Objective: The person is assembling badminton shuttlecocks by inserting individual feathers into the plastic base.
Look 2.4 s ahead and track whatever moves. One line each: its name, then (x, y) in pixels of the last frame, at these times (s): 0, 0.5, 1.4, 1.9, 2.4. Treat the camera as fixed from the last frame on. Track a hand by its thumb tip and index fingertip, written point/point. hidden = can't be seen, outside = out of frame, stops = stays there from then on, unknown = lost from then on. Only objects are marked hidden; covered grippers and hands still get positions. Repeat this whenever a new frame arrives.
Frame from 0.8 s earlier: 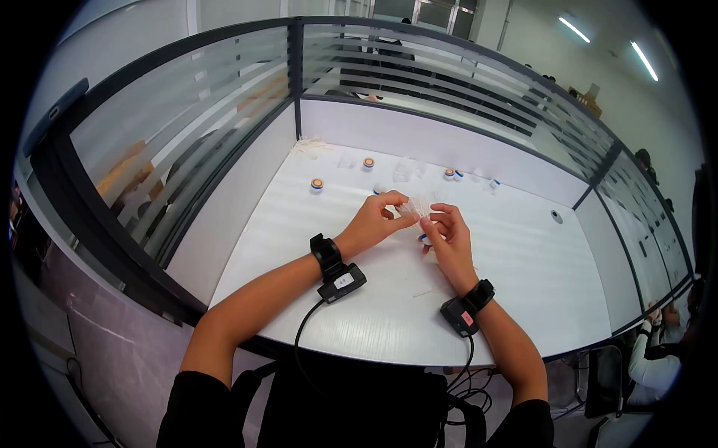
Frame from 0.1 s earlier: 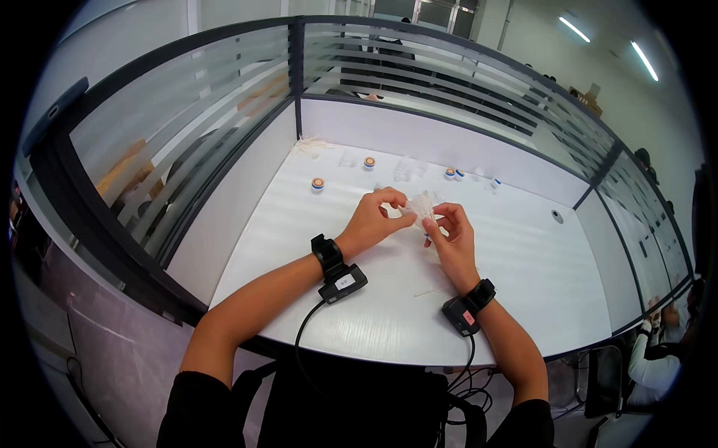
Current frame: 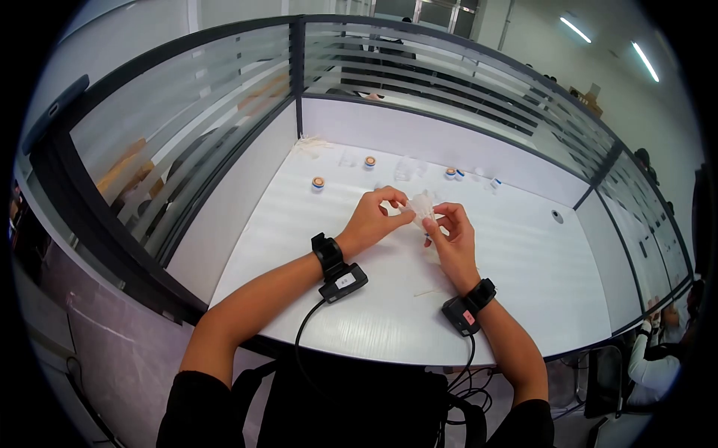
left hand: (410, 214)/(405, 209) (402, 199)/(402, 197) (416, 216)/(411, 207) (417, 223)/(409, 208) (406, 219)/(405, 210)

